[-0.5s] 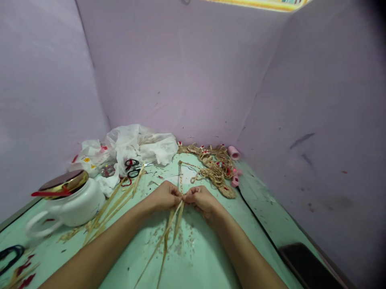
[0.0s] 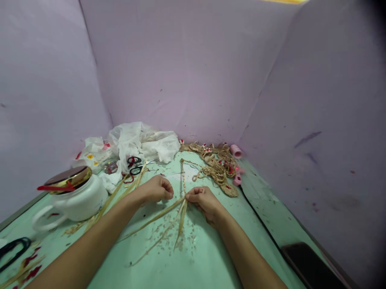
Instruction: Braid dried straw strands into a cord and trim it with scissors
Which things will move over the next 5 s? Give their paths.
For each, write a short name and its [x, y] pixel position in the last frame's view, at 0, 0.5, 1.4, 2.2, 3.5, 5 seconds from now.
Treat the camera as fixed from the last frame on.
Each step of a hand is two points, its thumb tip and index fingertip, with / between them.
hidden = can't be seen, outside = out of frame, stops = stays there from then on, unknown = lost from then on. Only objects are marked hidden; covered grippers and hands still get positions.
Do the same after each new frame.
left hand: [171, 199]/[173, 200] [166, 215]/[165, 221] [181, 204]/[177, 209] [190, 205]/[189, 210] [183, 203]/[180, 204] [183, 211]/[181, 214]
right hand: [186, 198]/[188, 199] [185, 200]/[186, 201] [186, 199]/[187, 200] [187, 200]/[187, 199] [186, 209]/[184, 211] [184, 206]/[184, 204]

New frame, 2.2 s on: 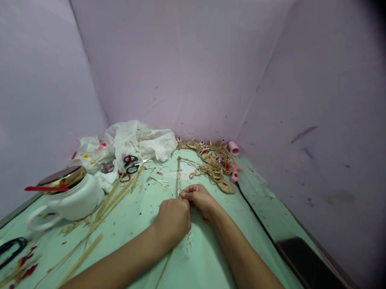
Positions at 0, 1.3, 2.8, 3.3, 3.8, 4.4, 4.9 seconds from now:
braided straw cord with loose ends: [180, 189] [179, 193] [177, 189] [176, 196] [178, 199] [175, 201] [174, 199]
left hand: [186, 203]/[185, 208] [178, 201]/[175, 202] [178, 209]/[177, 211] [177, 205]/[176, 208] [176, 206]/[172, 207] [173, 205]/[170, 206] [170, 207]/[169, 212]
right hand: [182, 197]/[183, 197] [182, 206]/[180, 209] [179, 203]/[180, 202] [178, 204]/[179, 203] [183, 208]/[181, 210] [178, 200]/[176, 205] [176, 204]/[179, 207]

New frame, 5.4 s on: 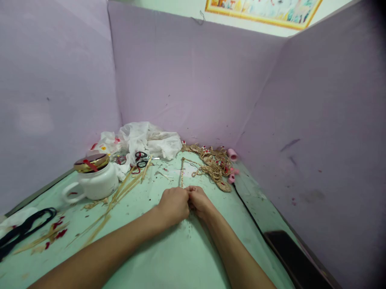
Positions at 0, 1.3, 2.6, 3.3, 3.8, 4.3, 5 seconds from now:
braided straw cord with loose ends: [182, 183] [181, 192] [180, 185] [180, 191] stops
left hand: [186, 204]/[185, 204] [181, 196]/[179, 199] unknown
right hand: [184, 196]/[185, 195] [185, 202]/[182, 205] [181, 197]/[184, 197] [184, 198]/[184, 200] [183, 196]/[182, 202] [182, 196]/[181, 198] [180, 195]/[183, 197]

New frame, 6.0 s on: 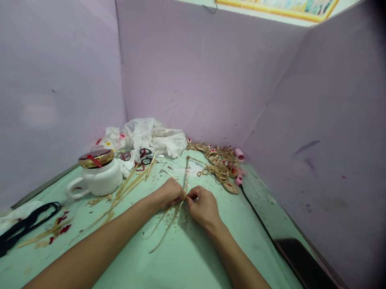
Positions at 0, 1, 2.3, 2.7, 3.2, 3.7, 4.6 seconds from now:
left hand: [182, 198]/[181, 197] [184, 196]/[180, 196] [185, 198]/[183, 200] [181, 198]/[180, 203] [192, 217]/[193, 215] [186, 199]/[186, 201] [185, 198]/[185, 200]

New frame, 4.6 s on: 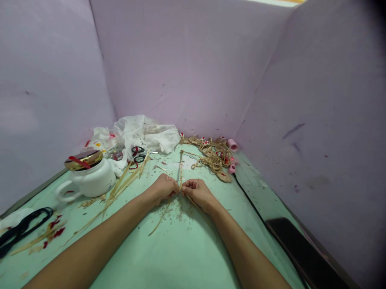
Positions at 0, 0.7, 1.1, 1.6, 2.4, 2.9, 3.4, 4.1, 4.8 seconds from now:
left hand: [179, 191]/[178, 193] [179, 191]/[179, 193] [179, 192]/[180, 193] [179, 190]/[177, 193] [177, 192]/[176, 192] [179, 192]/[175, 194] [177, 192]/[176, 195] [137, 162]/[138, 164] [151, 136]/[150, 136]
right hand: [182, 190]/[183, 191] [181, 190]/[182, 192] [184, 190]/[184, 191] [182, 189]/[183, 192] [184, 190]/[184, 194] [183, 196]/[183, 200] [181, 190]/[184, 192] stops

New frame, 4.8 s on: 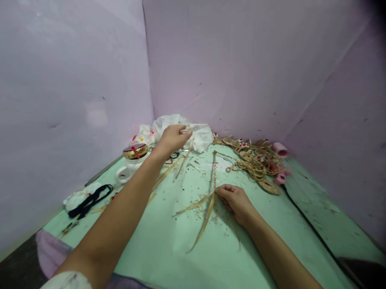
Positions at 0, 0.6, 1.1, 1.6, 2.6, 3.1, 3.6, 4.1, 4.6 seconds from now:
braided straw cord with loose ends: [213, 191] [214, 188] [217, 186] [220, 184] [222, 186] [223, 186] stops
short dried straw strand: [183, 163] [192, 169] stops
left hand: [193, 134]/[190, 133] [248, 76]/[238, 93] unknown

